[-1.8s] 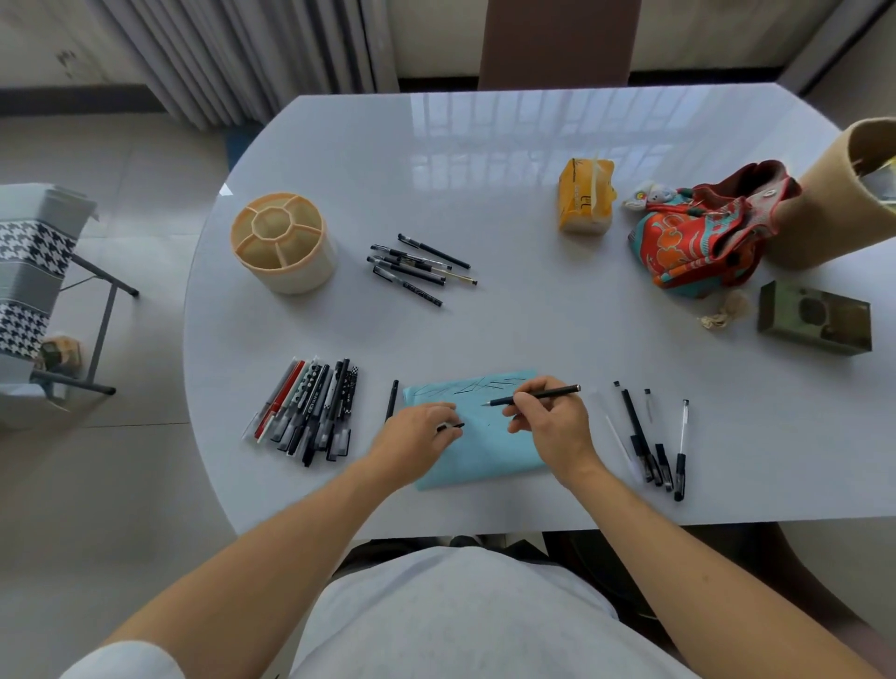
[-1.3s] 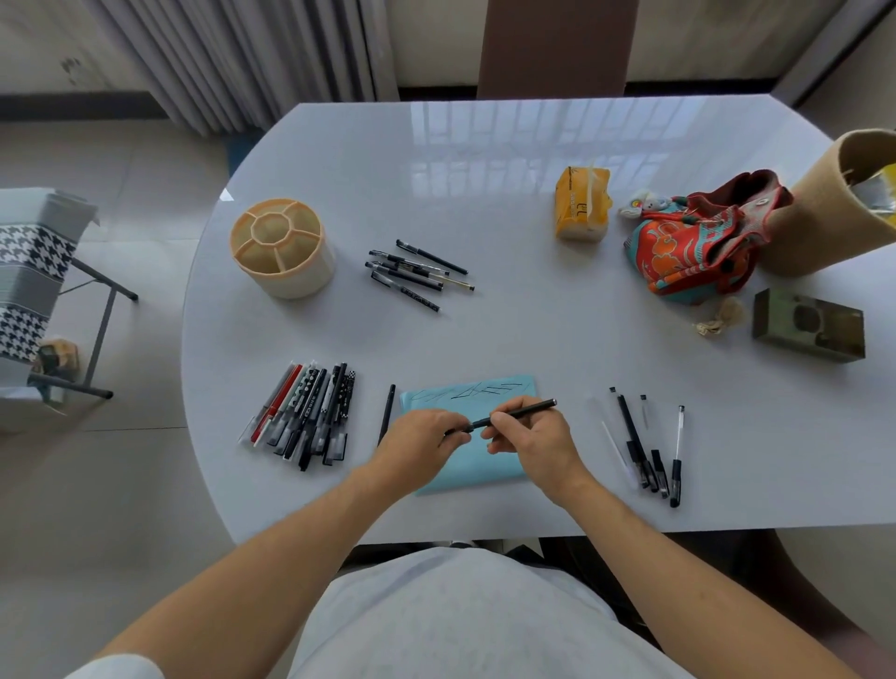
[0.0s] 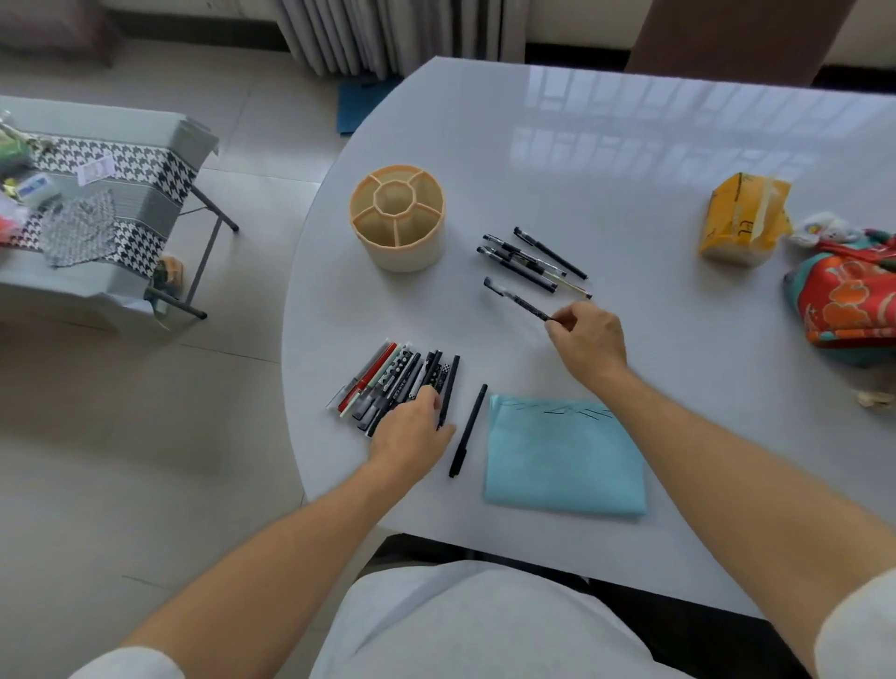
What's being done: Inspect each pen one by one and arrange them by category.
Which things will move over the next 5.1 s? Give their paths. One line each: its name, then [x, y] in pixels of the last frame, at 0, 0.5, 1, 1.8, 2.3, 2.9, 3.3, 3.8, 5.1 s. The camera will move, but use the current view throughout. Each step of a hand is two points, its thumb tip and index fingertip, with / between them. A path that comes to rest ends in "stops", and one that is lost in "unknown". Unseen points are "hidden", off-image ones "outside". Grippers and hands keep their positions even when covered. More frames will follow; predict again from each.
black pen with white pattern: [521, 301] [576, 455] [629, 474] [615, 429] [646, 436] [631, 463] [627, 469] [695, 474] hidden
black gel pen: [517, 269] [517, 269] [517, 269] [517, 269] [517, 269] [517, 269] [517, 269] [517, 269] [511, 292]
left hand: [452, 418]/[435, 405] [539, 445]/[538, 439] [563, 470]/[556, 478] [548, 458]/[534, 462] [546, 449]/[529, 459] [557, 458]/[549, 457] [571, 462]/[557, 468] [536, 469]/[543, 449] [463, 431]/[477, 417]
right hand: [554, 324]/[552, 326] [606, 467]/[612, 461] [606, 462]/[596, 471] [594, 424]/[587, 419] [625, 434]/[623, 430] [611, 457]/[607, 460] [607, 461]/[600, 466] [687, 468]/[684, 451] [545, 307]/[546, 311]

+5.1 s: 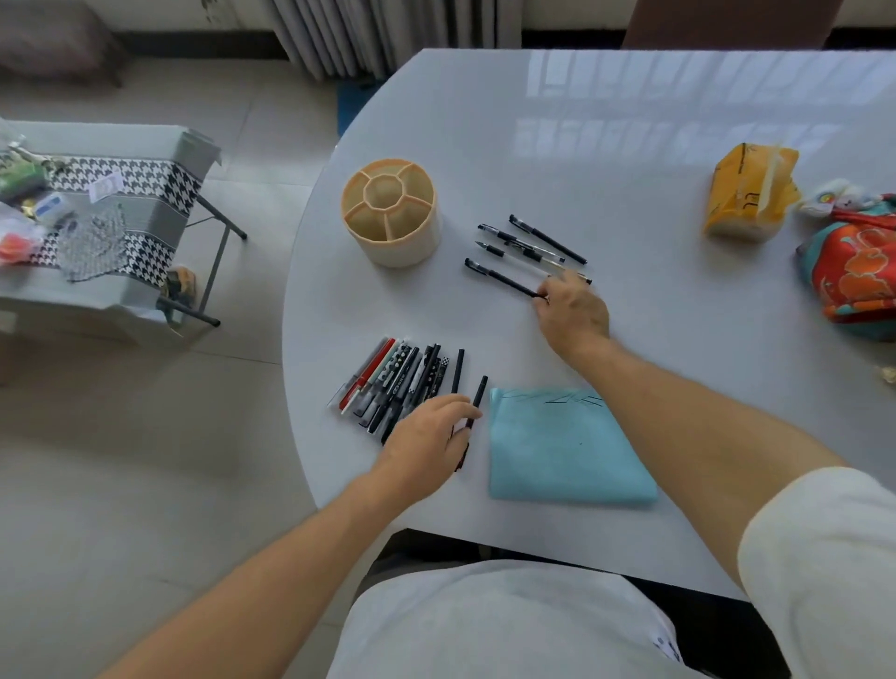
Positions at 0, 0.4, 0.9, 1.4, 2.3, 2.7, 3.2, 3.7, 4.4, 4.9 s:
black pen with white pattern: hidden [694, 457] [694, 457] [694, 457] [694, 457] [694, 457] [694, 457] [694, 457] [686, 446] [538, 416]
black gel pen: [505, 280] [529, 389] [610, 452] [651, 415] [611, 410] [618, 422] [601, 437] [604, 453] [576, 439] [538, 415]
left hand: [462, 423]/[476, 409] [493, 387]/[499, 352] [551, 461]/[535, 473] [520, 439]/[505, 447] [529, 437]/[519, 440] [539, 436]/[526, 443] [554, 449]/[532, 457] [558, 478]/[552, 493] [533, 474]/[544, 475] [523, 446]/[522, 462]
right hand: [544, 295]/[546, 299] [578, 396]/[581, 390] [589, 441]/[578, 455] [626, 407]/[618, 411] [592, 408]/[585, 407] [596, 423]/[590, 424] [570, 434]/[567, 441] [572, 454]/[572, 467] [693, 473]/[695, 459] [556, 450]/[550, 443]

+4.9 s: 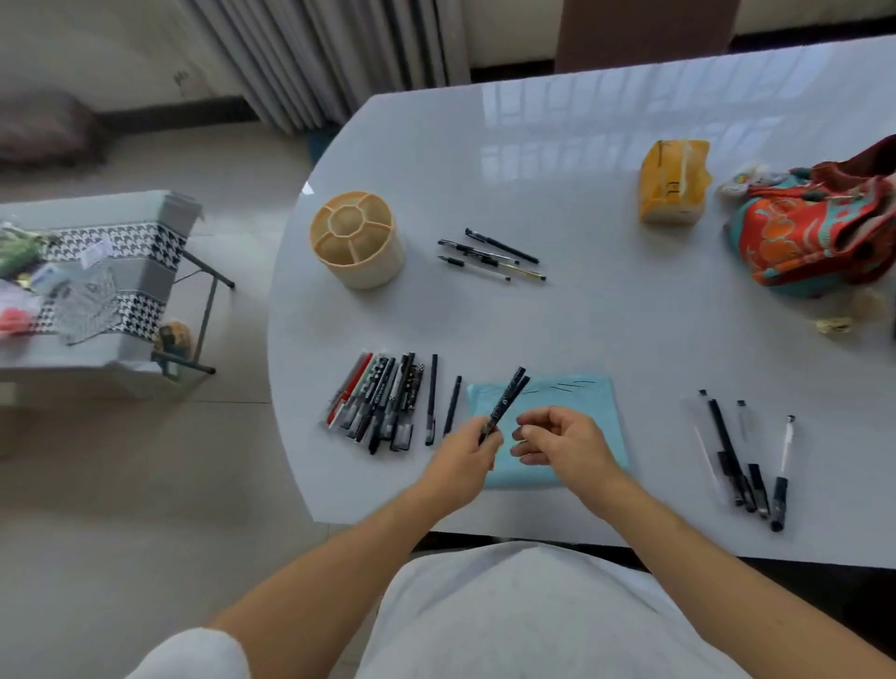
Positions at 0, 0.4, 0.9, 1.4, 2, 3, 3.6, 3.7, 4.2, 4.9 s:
black pen with white pattern: [507, 403] [416, 390] hidden hidden hidden hidden hidden hidden hidden hidden
black gel pen: [503, 399] [403, 381] hidden hidden hidden hidden hidden hidden hidden hidden
clear capless pen with black grip: [475, 267] [475, 267] [469, 266] [539, 317] [578, 388] [627, 385] [707, 421] [699, 425] [635, 403] [451, 400]
left hand: [497, 432]/[497, 447] [414, 419]/[399, 406] [417, 417]/[387, 419] [451, 409]/[450, 397] [490, 442]/[490, 399] [487, 442]/[488, 401] [490, 444]/[492, 403] [491, 444]/[493, 404] [486, 440]/[493, 400] [377, 492]/[386, 475]
right hand: [527, 432]/[521, 427] [534, 398]/[529, 393] [500, 276]/[500, 273] [574, 340]/[572, 329] [598, 397]/[593, 389] [620, 386]/[610, 383] [705, 426]/[692, 418] [698, 420]/[691, 424] [639, 393]/[635, 401] [472, 435]/[450, 416]

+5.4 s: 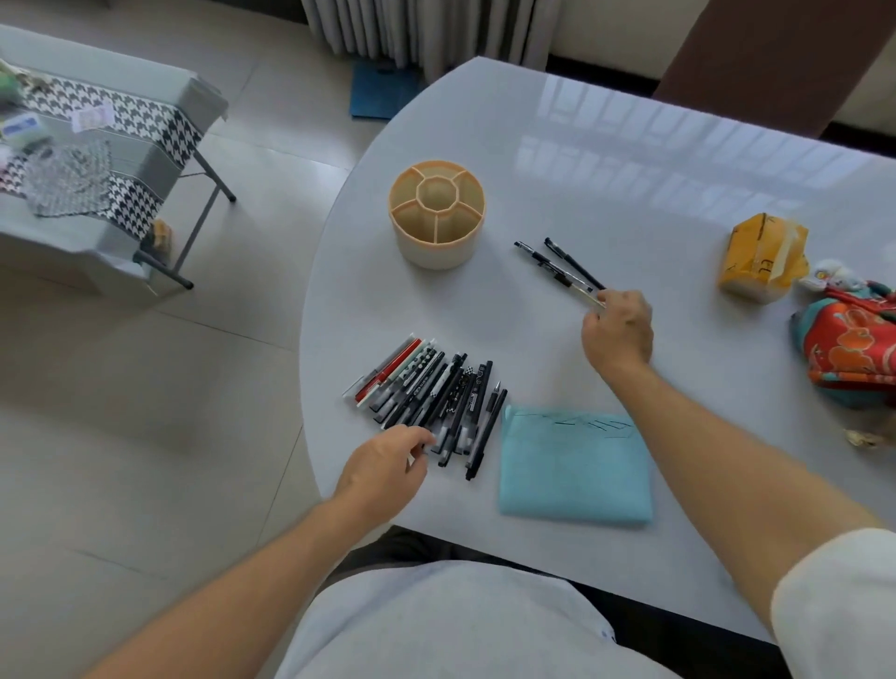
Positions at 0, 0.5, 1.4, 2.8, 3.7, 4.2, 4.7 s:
gold pen with black cap: [580, 288] [552, 362] [724, 470] [678, 488] [734, 505] [752, 541] [752, 541]
clear pen with black cap: [552, 266] [552, 266] [552, 266] [552, 266] [552, 266] [549, 263] [597, 337]
left hand: [422, 453]/[433, 440] [463, 410]/[470, 375] [531, 463]/[523, 455] [596, 476]/[593, 482] [521, 473]/[534, 450] [527, 465]/[547, 441] [546, 458]/[563, 438]
right hand: [600, 312]/[601, 299] [581, 386]/[584, 383] [683, 454]/[676, 458] [634, 478]/[631, 479] [720, 514]/[718, 502] [587, 285]/[577, 276] [625, 362]/[625, 361]

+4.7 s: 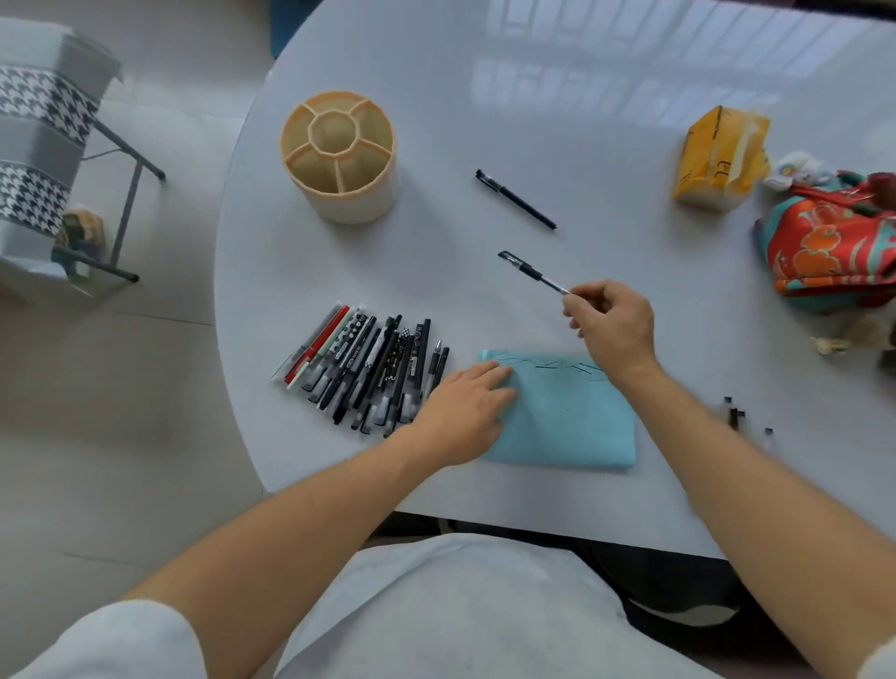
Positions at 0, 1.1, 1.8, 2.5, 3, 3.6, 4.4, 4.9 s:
clear pen with black cap: [538, 276] [612, 394] [631, 417] [598, 430] [549, 413] [402, 398] hidden hidden
black gel pen: [515, 199] [515, 199] [515, 199] [515, 199] [515, 199] [515, 199] [536, 393] [609, 407]
left hand: [495, 414]/[513, 390] [528, 424]/[524, 418] [529, 415]/[518, 411] [539, 436]/[531, 447] [527, 445]/[513, 447] [404, 412]/[388, 399] [506, 402]/[516, 403] [571, 422]/[547, 415]
right hand: [569, 299]/[570, 299] [588, 391]/[586, 383] [606, 415]/[603, 412] [577, 427]/[571, 429] [532, 411]/[532, 424] [551, 227]/[554, 207] [579, 403]/[582, 397] [605, 410]/[590, 421]

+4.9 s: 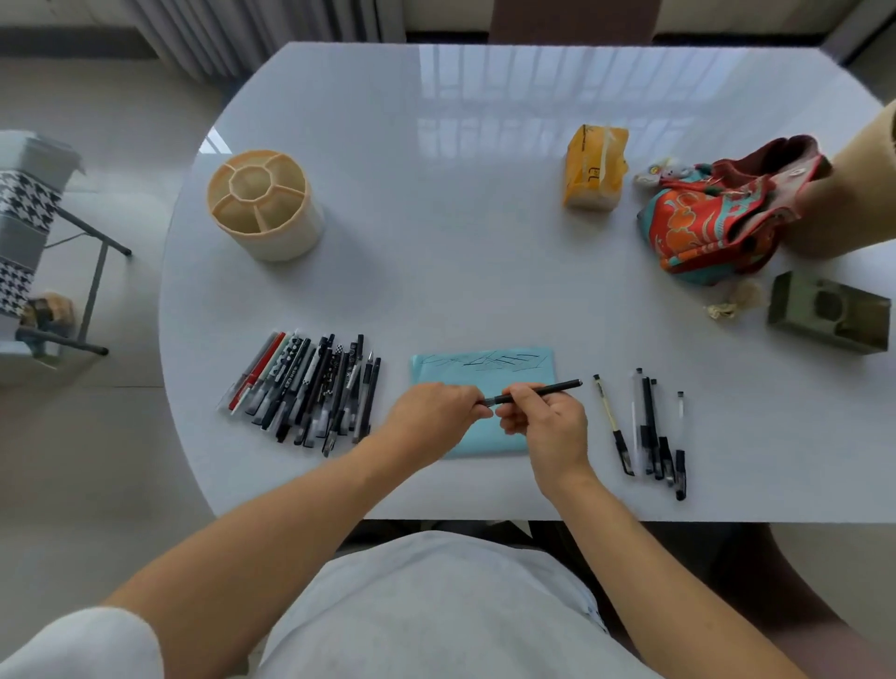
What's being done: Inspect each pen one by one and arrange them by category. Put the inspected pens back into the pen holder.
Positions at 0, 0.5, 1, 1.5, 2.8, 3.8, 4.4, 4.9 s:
black gel pen: [532, 392] [497, 369] [490, 366] [516, 381] [338, 390] hidden hidden hidden
small bunch of black and clear pens: [657, 431] [657, 431] [657, 431] [657, 431] [657, 431] [641, 419] [620, 422] [298, 581]
left hand: [488, 404]/[471, 403] [457, 417]/[448, 418] [449, 421]/[443, 425] [451, 412]/[447, 412] [336, 407]/[326, 400] [363, 465]/[368, 460] [266, 563]/[270, 561] outside
right hand: [515, 388]/[503, 400] [489, 371]/[478, 368] [486, 367]/[479, 368] [505, 379]/[501, 381] [553, 421]/[547, 413] [606, 432]/[651, 419] [612, 422]/[623, 423] [333, 547]/[337, 550]

